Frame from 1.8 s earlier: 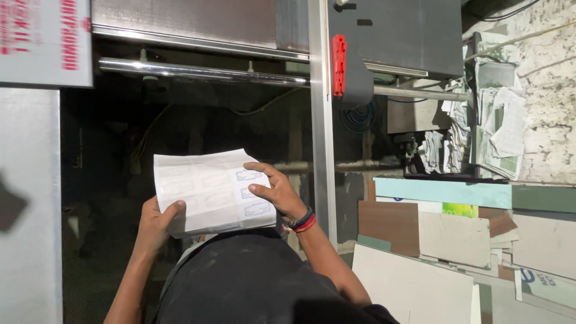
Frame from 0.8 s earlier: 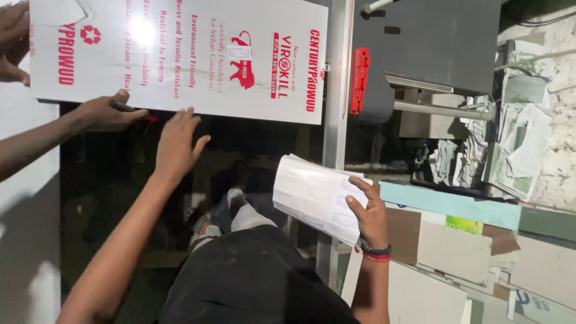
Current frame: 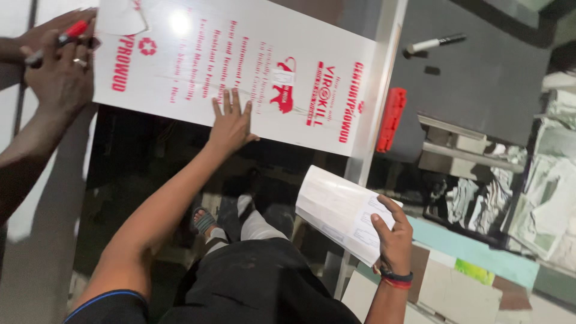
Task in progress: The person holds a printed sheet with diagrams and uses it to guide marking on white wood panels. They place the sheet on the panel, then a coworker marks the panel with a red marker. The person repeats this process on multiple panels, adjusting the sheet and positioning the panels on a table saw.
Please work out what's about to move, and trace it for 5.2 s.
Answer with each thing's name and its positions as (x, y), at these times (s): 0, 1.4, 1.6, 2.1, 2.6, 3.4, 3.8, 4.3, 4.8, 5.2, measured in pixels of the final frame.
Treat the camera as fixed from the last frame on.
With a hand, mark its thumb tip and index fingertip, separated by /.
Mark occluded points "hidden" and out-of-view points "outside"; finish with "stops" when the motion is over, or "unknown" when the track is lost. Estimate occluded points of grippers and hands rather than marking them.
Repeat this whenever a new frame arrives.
printed paper sheets with diagrams: (345, 214) (347, 247) (349, 252) (358, 182) (386, 187) (443, 199) (440, 197) (441, 195) (438, 197) (434, 197)
white wood panel with red lettering: (232, 72) (237, 70) (244, 62) outside hidden hidden hidden hidden hidden hidden
left hand: (257, 140)/(247, 101) (255, 124)/(247, 80) (261, 116)/(253, 72) outside outside (369, 142)/(373, 126) (367, 137)/(371, 117) (367, 137)/(373, 118) (359, 138)/(370, 120) (342, 135)/(360, 118)
right hand: (372, 216)/(379, 199) (375, 258)/(385, 242) (376, 264)/(387, 248) (382, 200)/(390, 189) unknown

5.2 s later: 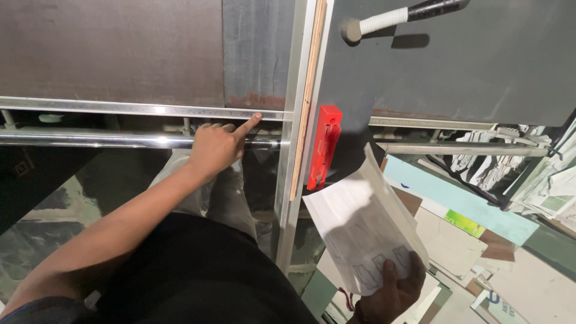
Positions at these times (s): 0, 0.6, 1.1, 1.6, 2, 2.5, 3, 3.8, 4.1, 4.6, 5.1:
printed paper sheets with diagrams: (363, 226) (365, 226) (369, 230) (395, 239) (367, 259) (283, 279) outside outside outside outside outside
left hand: (238, 141)/(259, 112) (209, 138)/(226, 111) (164, 137)/(156, 111) (114, 219)/(91, 213) (117, 205)/(107, 190) (107, 260)/(106, 251) (111, 257)/(109, 249) (278, 297)/(263, 268) (283, 308)/(272, 287) outside outside
right hand: (387, 266)/(410, 252) (389, 264)/(411, 252) (395, 268)/(415, 253) (414, 265)/(440, 252) (381, 272)/(395, 262) (298, 289)/(292, 278) outside outside outside outside (361, 323)/(366, 297)

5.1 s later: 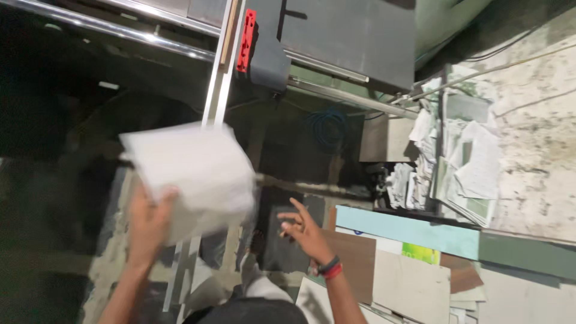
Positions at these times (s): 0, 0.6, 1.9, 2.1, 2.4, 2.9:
printed paper sheets with diagrams: (191, 180) (177, 115) (204, 61) (204, 61) (205, 65) (215, 71)
aluminium saw rip fence with red block: (225, 59) (225, 59) (236, 54) (237, 55) (238, 59) (250, 61)
left hand: (170, 194)/(162, 178) (176, 127)/(173, 113) (235, 63)/(215, 69) (235, 62)/(216, 69) (235, 67)/(216, 74) (247, 75)/(227, 77)
right hand: (286, 226)/(290, 202) (293, 107)/(286, 113) (278, 40)/(282, 33) (278, 43)/(282, 38) (280, 46)/(283, 41) (289, 47)/(295, 42)

